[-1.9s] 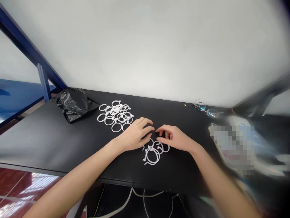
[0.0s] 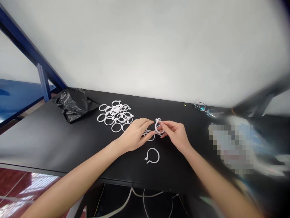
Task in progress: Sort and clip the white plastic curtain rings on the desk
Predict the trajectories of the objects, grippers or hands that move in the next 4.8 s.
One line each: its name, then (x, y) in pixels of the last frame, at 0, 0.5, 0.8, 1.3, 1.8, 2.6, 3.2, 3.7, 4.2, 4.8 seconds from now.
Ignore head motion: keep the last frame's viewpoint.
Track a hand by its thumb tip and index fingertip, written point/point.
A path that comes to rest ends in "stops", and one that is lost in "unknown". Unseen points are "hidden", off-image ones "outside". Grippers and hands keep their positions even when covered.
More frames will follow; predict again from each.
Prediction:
white curtain ring: (159, 127) (159, 129) (157, 128) (152, 131) (116, 111) hidden hidden hidden hidden hidden
white curtain ring: (148, 134) (148, 134) (148, 134) (148, 134) (148, 134) (147, 127) (150, 129) (148, 135) (133, 120) hidden
left hand: (153, 132)/(155, 125) (155, 135)/(155, 141) (156, 136)/(157, 135) (157, 133)/(159, 130) (119, 113)/(118, 108) (149, 130)/(151, 123) (151, 124)/(152, 129) (149, 128)/(150, 138) (143, 122)/(136, 120) (136, 116)/(133, 117)
right hand: (160, 124)/(157, 124) (161, 126)/(159, 122) (161, 125)/(161, 128) (160, 128)/(161, 131) (147, 142)/(144, 137) (153, 133)/(150, 134) (153, 134)/(152, 133) (151, 137)/(153, 139) (153, 136)/(153, 131) (148, 140)/(145, 137)

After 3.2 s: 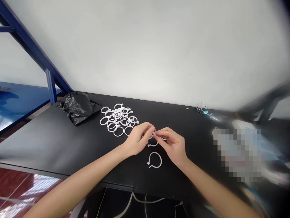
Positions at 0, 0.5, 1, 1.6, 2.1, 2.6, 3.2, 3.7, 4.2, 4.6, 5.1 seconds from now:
white curtain ring: (155, 160) (155, 160) (155, 160) (155, 160) (155, 160) (155, 160) (155, 160) (155, 160) (154, 153) (157, 145) (159, 136)
white curtain ring: (152, 133) (150, 139) (135, 123) hidden hidden hidden hidden hidden hidden hidden hidden
white curtain ring: (153, 141) (153, 141) (153, 141) (152, 140) (157, 129) (155, 133) (154, 135) (124, 119) hidden hidden hidden
left hand: (153, 128)/(154, 133) (151, 132)/(152, 142) (145, 126)/(139, 123) (138, 119)/(135, 120) (158, 138)/(160, 124) (158, 139)/(160, 129) (158, 140)/(159, 134) (131, 124)/(131, 116) (126, 125)/(126, 115) (142, 121)/(143, 116) (159, 144)/(160, 131)
right hand: (155, 138)/(154, 137) (153, 141)/(155, 143) (155, 140)/(155, 135) (150, 144)/(147, 141) (161, 134)/(161, 131) (161, 136)/(159, 135) (162, 136)/(159, 137) (151, 158)/(151, 145) (150, 152)/(150, 147) (152, 144)/(150, 146) (158, 138)/(157, 136)

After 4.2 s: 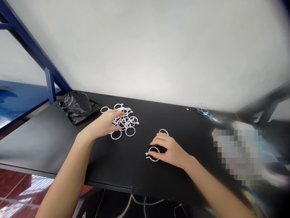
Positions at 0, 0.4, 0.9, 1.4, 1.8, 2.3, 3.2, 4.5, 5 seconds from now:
white curtain ring: (154, 154) (157, 146) (159, 137) (156, 136) (153, 135) (137, 122) hidden hidden hidden
white curtain ring: (164, 134) (164, 134) (164, 134) (164, 134) (164, 134) (164, 134) (150, 134) (155, 137) (154, 136)
left hand: (126, 126)/(125, 115) (142, 121)/(142, 116) (159, 145)/(160, 132) (159, 143)/(160, 131) (157, 143)/(157, 131) (140, 126)/(142, 118) (155, 140)/(154, 130) (158, 145)/(159, 127) (155, 144)/(160, 130)
right hand: (150, 153)/(150, 148) (152, 145)/(150, 147) (158, 139)/(157, 137) (161, 137)/(160, 135) (160, 138)/(159, 139) (160, 136)/(159, 129) (160, 136)/(157, 137) (158, 139)/(158, 137) (161, 138)/(156, 136)

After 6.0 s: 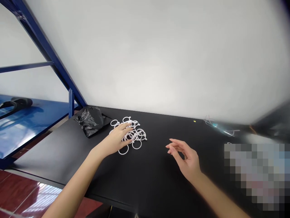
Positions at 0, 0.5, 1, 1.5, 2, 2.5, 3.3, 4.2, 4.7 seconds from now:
pile of white curtain rings: (131, 134) (129, 134) (133, 136) (160, 146) stops
stacked bunch of white curtain rings: hidden hidden hidden hidden hidden hidden (140, 142) (144, 135) (144, 135)
left hand: (133, 138)/(134, 129) (125, 150)/(124, 121) (133, 148)/(136, 125) (159, 158)/(159, 131) (141, 130)/(141, 122) (159, 134)/(159, 127) (144, 147)/(147, 137) (149, 137)/(149, 132) (145, 139)/(144, 137)
right hand: (171, 148)/(169, 141) (137, 156)/(140, 125) (134, 147)/(131, 125) (162, 152)/(160, 133) (165, 156)/(163, 136) (166, 150)/(165, 137) (170, 143)/(169, 137) stops

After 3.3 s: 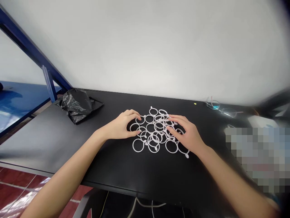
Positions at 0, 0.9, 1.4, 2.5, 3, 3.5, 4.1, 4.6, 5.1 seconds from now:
stacked bunch of white curtain rings: (135, 127) (140, 120) (140, 120) (139, 121) (144, 119) (142, 109) (148, 111) (137, 123) (143, 122)
left hand: (140, 132)/(142, 121) (145, 122)/(145, 116) (140, 124)/(140, 122) (142, 117)/(143, 118) (150, 124)/(150, 124) (145, 108)/(147, 108) (149, 115)/(153, 111) (141, 131)/(146, 126) (142, 127)/(150, 122)

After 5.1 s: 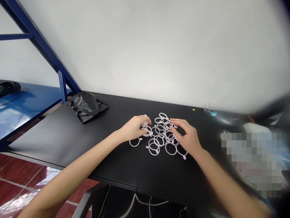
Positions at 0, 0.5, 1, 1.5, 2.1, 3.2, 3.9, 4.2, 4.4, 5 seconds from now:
stacked bunch of white curtain rings: (145, 124) (147, 135) (146, 142) (136, 130) (131, 125) (138, 134) (143, 137) (143, 138) (144, 139) (140, 132)
white curtain ring: (135, 140) (135, 140) (135, 140) (135, 140) (135, 140) (156, 124) (155, 130) (160, 124) (151, 132) hidden
left hand: (144, 129)/(151, 125) (154, 127)/(160, 125) (156, 134)/(161, 134) (148, 120)/(148, 120) (141, 113)/(140, 112) (150, 126)/(151, 120) (150, 129)/(156, 125) (152, 130)/(152, 129) (153, 133)/(155, 126) (143, 124)/(149, 124)
right hand: (172, 127)/(169, 124) (174, 128)/(171, 126) (169, 133)/(165, 127) (158, 138)/(153, 135) (143, 133)/(139, 135) (156, 129)/(158, 132) (161, 126)/(158, 129) (160, 130)/(158, 126) (159, 135)/(155, 132) (162, 117)/(159, 117)

